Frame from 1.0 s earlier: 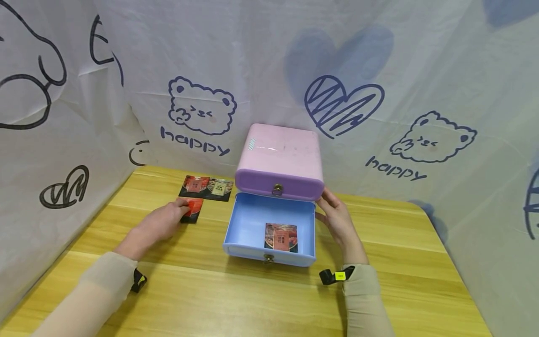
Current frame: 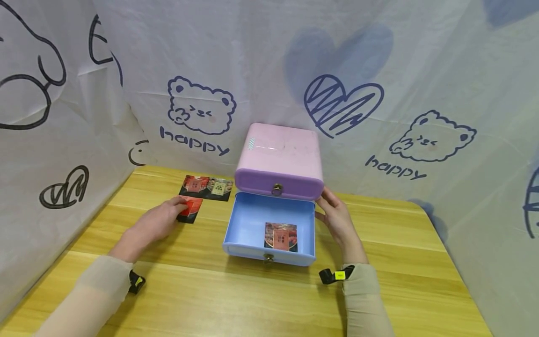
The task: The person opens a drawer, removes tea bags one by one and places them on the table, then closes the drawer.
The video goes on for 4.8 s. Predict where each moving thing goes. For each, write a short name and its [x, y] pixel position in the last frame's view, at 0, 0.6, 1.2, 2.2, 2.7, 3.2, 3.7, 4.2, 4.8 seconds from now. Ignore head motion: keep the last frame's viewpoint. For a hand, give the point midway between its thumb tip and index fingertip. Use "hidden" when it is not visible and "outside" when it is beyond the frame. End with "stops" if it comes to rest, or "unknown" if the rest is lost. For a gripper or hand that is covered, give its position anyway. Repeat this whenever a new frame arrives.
left hand: [185, 210] [193, 201] [211, 205] [248, 214] [268, 220] [281, 229] [286, 237] [286, 238] [283, 234]

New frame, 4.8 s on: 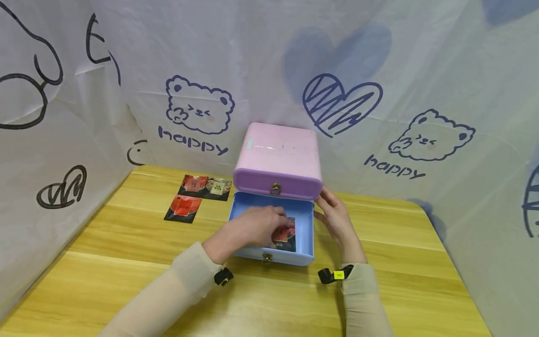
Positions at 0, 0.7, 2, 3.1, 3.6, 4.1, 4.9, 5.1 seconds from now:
reddish-brown tea bag: [285, 234] [284, 230] [282, 223] [256, 207] [229, 196] [218, 193] [214, 206] [216, 209]
left hand: [282, 234] [281, 231] [276, 221] [248, 211] [225, 196] [211, 195] [212, 206] [210, 208]

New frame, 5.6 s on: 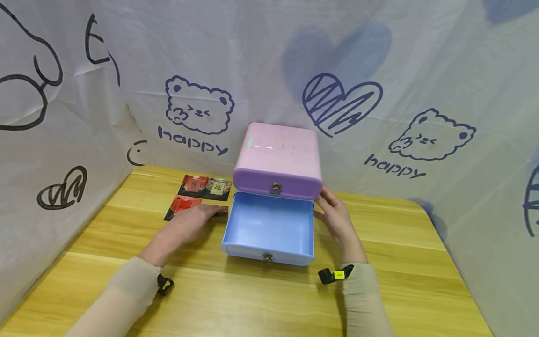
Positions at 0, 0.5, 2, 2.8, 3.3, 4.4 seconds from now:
left hand: [218, 210] [218, 215] [217, 213] [224, 205] [240, 227] [272, 267]

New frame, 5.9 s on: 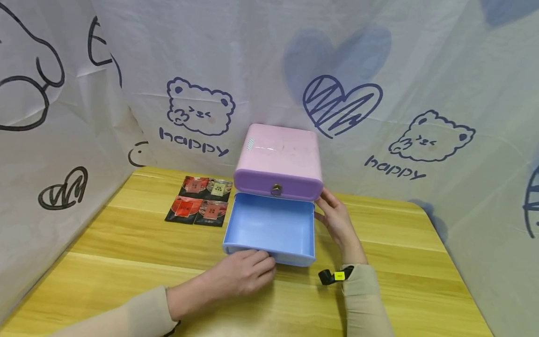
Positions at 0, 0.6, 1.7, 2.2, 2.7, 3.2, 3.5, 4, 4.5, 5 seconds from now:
blue plastic drawer: [270, 229] [270, 225] [272, 214] [274, 210] [275, 207] stops
purple plastic drawer: hidden hidden hidden [287, 223] [287, 223] [287, 223] [287, 223] [287, 223] [287, 223] [274, 221]
left hand: [269, 263] [271, 252] [275, 226] [278, 218] [278, 213] [279, 211] [278, 212] [274, 216] [275, 230] [276, 231]

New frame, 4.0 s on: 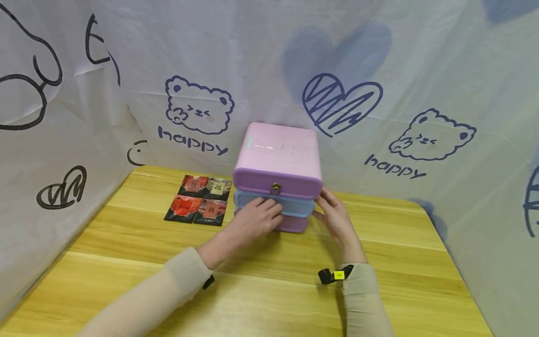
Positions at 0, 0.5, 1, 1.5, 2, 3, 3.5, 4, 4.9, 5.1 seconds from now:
purple plastic drawer: [288, 225] [288, 225] [273, 221] [272, 221] [271, 222] [271, 225] [270, 229] [268, 233] [267, 244] [266, 246]
left hand: [274, 215] [275, 229] [275, 230] [275, 229] [273, 229] [270, 231] [266, 238] [265, 247] [263, 269] [262, 271]

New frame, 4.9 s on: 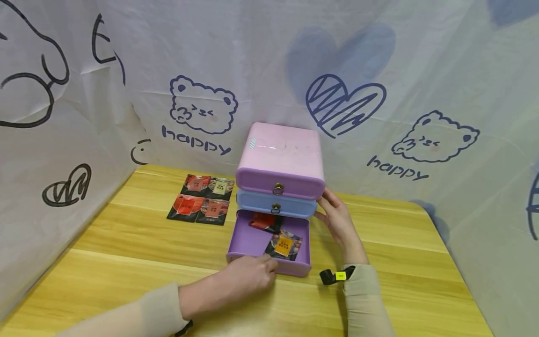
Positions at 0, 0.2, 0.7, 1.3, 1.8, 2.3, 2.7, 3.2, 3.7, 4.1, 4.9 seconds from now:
red and black tea bag: [265, 223] [265, 223] [265, 223] [265, 223] [265, 223] [265, 223] [275, 225] [275, 227] [273, 230] [273, 229] [264, 229]
left hand: [265, 269] [264, 271] [264, 277] [270, 277] [271, 237] [266, 231] [266, 229] [265, 230] [263, 229] [262, 225] [257, 223]

